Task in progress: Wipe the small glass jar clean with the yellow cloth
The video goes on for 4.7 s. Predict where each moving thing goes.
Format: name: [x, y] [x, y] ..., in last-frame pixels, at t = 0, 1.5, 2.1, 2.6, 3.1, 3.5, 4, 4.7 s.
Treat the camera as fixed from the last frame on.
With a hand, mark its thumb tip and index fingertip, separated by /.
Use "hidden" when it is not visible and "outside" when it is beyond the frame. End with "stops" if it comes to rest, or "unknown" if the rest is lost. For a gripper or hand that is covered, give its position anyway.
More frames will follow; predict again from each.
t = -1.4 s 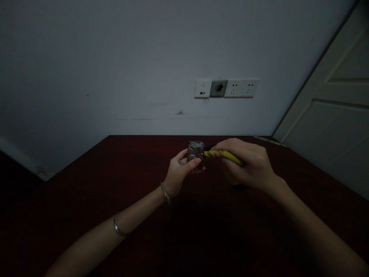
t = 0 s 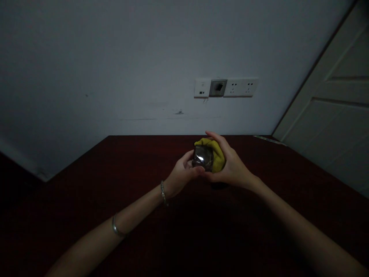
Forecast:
small glass jar: [202, 158] [193, 153] [190, 153] [193, 161] [190, 155] stops
yellow cloth: [216, 155] [220, 156] [224, 164] [205, 157] [206, 162] [218, 156] [207, 162] [216, 162]
left hand: [205, 168]/[204, 152] [199, 165]/[189, 146] [197, 162]/[187, 146] [206, 173]/[194, 149] [202, 167]/[189, 146] [202, 171]/[189, 147] [203, 171]/[191, 149] [195, 162]/[194, 151]
right hand: [202, 174]/[206, 132] [217, 142]/[214, 137] [214, 150]/[208, 146] [210, 159]/[193, 153] [211, 164]/[197, 159] [218, 155]/[203, 148] [211, 162]/[198, 158] [211, 161]/[199, 154]

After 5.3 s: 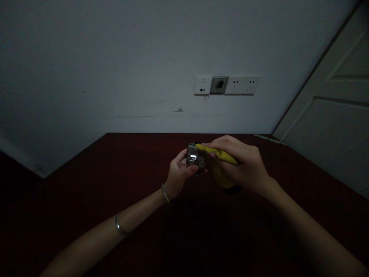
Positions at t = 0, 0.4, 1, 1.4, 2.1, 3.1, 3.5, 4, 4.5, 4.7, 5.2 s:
small glass jar: [196, 157] [196, 157] [193, 153] [193, 154] [194, 154] [194, 154] [195, 153] [199, 154] [204, 156] [206, 155] [202, 157]
yellow cloth: [223, 164] [224, 163] [225, 172] [223, 165] [223, 169] [229, 170] [225, 156] [211, 154] [214, 155] [219, 154] [218, 158]
left hand: [199, 166]/[196, 151] [201, 167]/[196, 150] [200, 162]/[192, 149] [200, 163]/[193, 148] [204, 164]/[194, 150] [200, 160]/[195, 150] [199, 157]/[196, 150] [200, 155]/[202, 153] [202, 160]/[206, 157] [202, 166]/[204, 154] [207, 172]/[202, 152]
right hand: [214, 154]/[204, 149] [215, 159]/[203, 154] [207, 162]/[202, 158] [213, 153]/[206, 148] [207, 161]/[201, 158] [212, 156]/[206, 153] [217, 145]/[211, 138] [200, 175]/[197, 137] [204, 172]/[200, 137] [205, 173]/[206, 133] [206, 173]/[202, 136]

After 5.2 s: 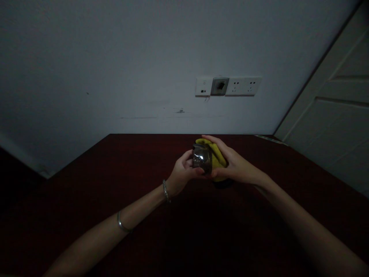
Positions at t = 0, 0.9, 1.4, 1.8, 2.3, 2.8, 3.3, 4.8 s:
small glass jar: [202, 158] [195, 154] [195, 154] [193, 152] [195, 154] [196, 158] [197, 161] [191, 149]
yellow cloth: [217, 158] [214, 164] [214, 165] [214, 164] [216, 164] [207, 157] [211, 159] [202, 158]
left hand: [206, 172]/[202, 153] [198, 159]/[195, 153] [202, 163]/[194, 152] [199, 157]/[193, 150] [205, 167]/[193, 147] [207, 172]/[197, 148] [206, 177]/[197, 150] [195, 157]/[193, 150]
right hand: [206, 174]/[202, 137] [210, 156]/[198, 144] [210, 152]/[198, 140] [210, 155]/[198, 143] [213, 152]/[201, 141] [208, 161]/[196, 151] [209, 161]/[198, 153] [204, 166]/[195, 156]

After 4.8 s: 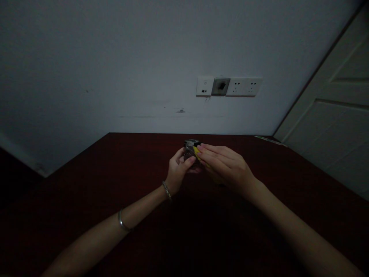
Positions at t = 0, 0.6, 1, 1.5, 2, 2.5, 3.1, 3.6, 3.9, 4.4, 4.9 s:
small glass jar: [191, 149] [191, 149] [195, 157] [192, 155] [189, 150] [195, 155] [195, 153] [192, 153] [194, 156] [192, 149] [203, 158]
yellow cloth: [202, 158] [203, 162] [213, 164] [205, 162] [209, 168] [214, 169] [215, 168] [212, 166] [217, 170] [206, 163] [225, 170]
left hand: [195, 157]/[193, 150] [196, 157]/[195, 150] [204, 171]/[194, 150] [203, 165]/[194, 150] [196, 156]/[192, 150] [200, 162]/[195, 151] [201, 161]/[194, 148] [202, 164]/[194, 147] [206, 168]/[195, 148] [198, 156]/[194, 149] [208, 174]/[201, 150]
right hand: [204, 165]/[195, 156] [204, 164]/[195, 156] [207, 162]/[198, 151] [205, 164]/[195, 155] [204, 164]/[192, 153] [208, 157]/[198, 148] [209, 157]/[198, 148] [207, 164]/[195, 157] [209, 159]/[198, 149] [207, 165]/[195, 157] [214, 149]/[205, 143]

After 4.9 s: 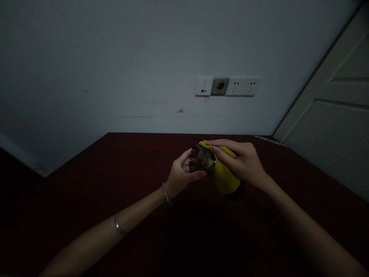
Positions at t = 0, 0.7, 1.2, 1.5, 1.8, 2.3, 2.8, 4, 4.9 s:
small glass jar: [202, 158] [199, 156] [201, 155] [203, 152] [200, 153] [191, 149] [194, 152] [204, 162] [204, 160]
yellow cloth: [225, 172] [213, 161] [214, 160] [217, 163] [214, 163] [210, 164] [212, 164] [231, 171] [231, 172]
left hand: [207, 175]/[201, 150] [197, 157]/[201, 153] [200, 163]/[204, 153] [205, 173]/[194, 145] [207, 173]/[197, 147] [199, 158]/[192, 145] [202, 164]/[193, 147] [207, 179]/[208, 157] [206, 175]/[210, 159]
right hand: [214, 149]/[205, 144] [199, 173]/[200, 138] [200, 171]/[201, 136] [200, 166]/[204, 134] [200, 167]/[203, 134] [206, 159]/[198, 137] [211, 157]/[199, 136] [219, 144]/[210, 130] [223, 158]/[215, 125]

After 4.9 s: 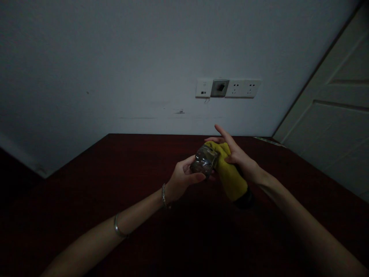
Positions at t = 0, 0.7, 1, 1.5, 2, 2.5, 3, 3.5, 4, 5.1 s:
small glass jar: [204, 162] [200, 159] [204, 164] [199, 160] [193, 154] [196, 158] [190, 153] [191, 153] [194, 156] [189, 155]
yellow cloth: [231, 174] [227, 170] [224, 143] [219, 148] [214, 159] [230, 145] [214, 158] [233, 144] [223, 153] [215, 168]
left hand: [206, 176]/[210, 160] [204, 174]/[205, 156] [208, 182]/[202, 155] [205, 176]/[195, 151] [199, 163]/[192, 149] [203, 173]/[195, 153] [198, 161]/[191, 149] [198, 163]/[189, 148] [202, 170]/[190, 147] [201, 166]/[188, 148]
right hand: [223, 160]/[215, 127] [219, 163]/[212, 142] [224, 143]/[229, 132] [207, 157]/[204, 139] [209, 169]/[199, 150] [219, 151]/[214, 135] [206, 169]/[196, 149] [221, 145]/[216, 134] [209, 163]/[206, 135] [209, 180]/[196, 162]

